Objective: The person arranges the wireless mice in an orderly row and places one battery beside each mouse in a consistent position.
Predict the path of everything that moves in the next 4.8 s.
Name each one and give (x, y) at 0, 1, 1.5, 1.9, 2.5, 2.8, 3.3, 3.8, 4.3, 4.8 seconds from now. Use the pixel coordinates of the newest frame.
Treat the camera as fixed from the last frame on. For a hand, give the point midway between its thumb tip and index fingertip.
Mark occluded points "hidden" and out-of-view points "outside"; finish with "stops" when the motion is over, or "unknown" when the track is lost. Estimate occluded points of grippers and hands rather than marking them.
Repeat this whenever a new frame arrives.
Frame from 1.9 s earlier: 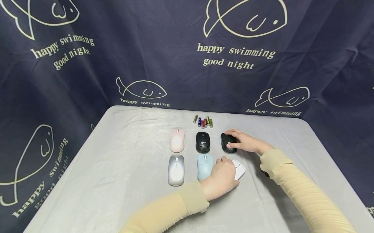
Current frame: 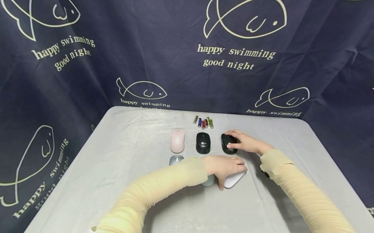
white wireless mouse: (234, 177) (240, 179) (244, 179) (245, 179) (244, 178) (243, 177) (237, 173) stops
left hand: (239, 181) (245, 181) (247, 180) (247, 178) (247, 177) (246, 177) (243, 161) (227, 135) (212, 121) (200, 116)

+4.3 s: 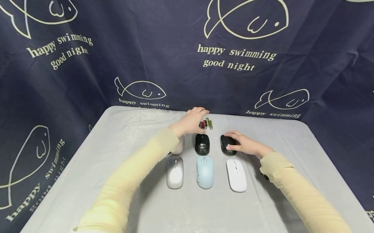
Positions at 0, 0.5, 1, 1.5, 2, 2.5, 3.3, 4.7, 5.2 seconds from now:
gold and black battery: (195, 120) (195, 120) (195, 120) (195, 120) (195, 120) (196, 120) (194, 115) (188, 116) (181, 120)
left hand: (211, 122) (199, 117) (197, 118) (198, 120) (198, 120) (199, 120) (198, 115) (190, 118) (184, 122)

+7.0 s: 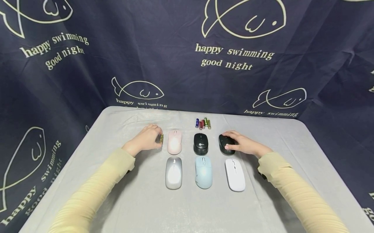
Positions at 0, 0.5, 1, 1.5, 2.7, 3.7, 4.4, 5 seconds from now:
left hand: (164, 140) (164, 141) (164, 138) (166, 130) (186, 115) (198, 117) (202, 121) (201, 123)

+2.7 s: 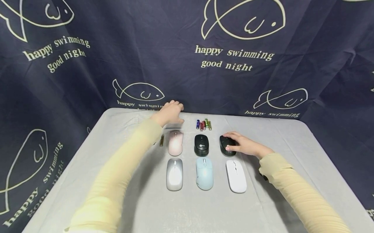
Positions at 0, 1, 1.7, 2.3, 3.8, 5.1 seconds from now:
blue battery: (198, 124) (198, 124) (198, 123) (198, 124) (196, 120) (191, 130)
left hand: (186, 116) (198, 118) (202, 122) (201, 124) (201, 120) (195, 129)

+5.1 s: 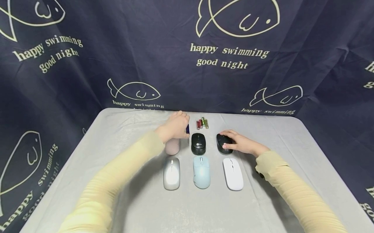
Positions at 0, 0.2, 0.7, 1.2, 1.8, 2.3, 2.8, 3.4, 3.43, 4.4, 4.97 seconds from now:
blue battery: (188, 129) (188, 132) (188, 137) (188, 140) stops
left hand: (192, 128) (192, 132) (192, 138) (193, 141) (191, 143) (191, 143) (191, 142) (193, 137) (193, 136) (202, 123) (203, 123)

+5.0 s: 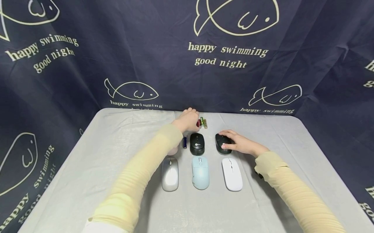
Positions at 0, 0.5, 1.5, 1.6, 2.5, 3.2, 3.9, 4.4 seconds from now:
red battery: (198, 124) (198, 124) (198, 125) (198, 125) (197, 123) (200, 123) (203, 128) (207, 132)
left hand: (201, 123) (200, 124) (200, 127) (200, 127) (201, 123) (203, 123) (207, 128) (211, 131)

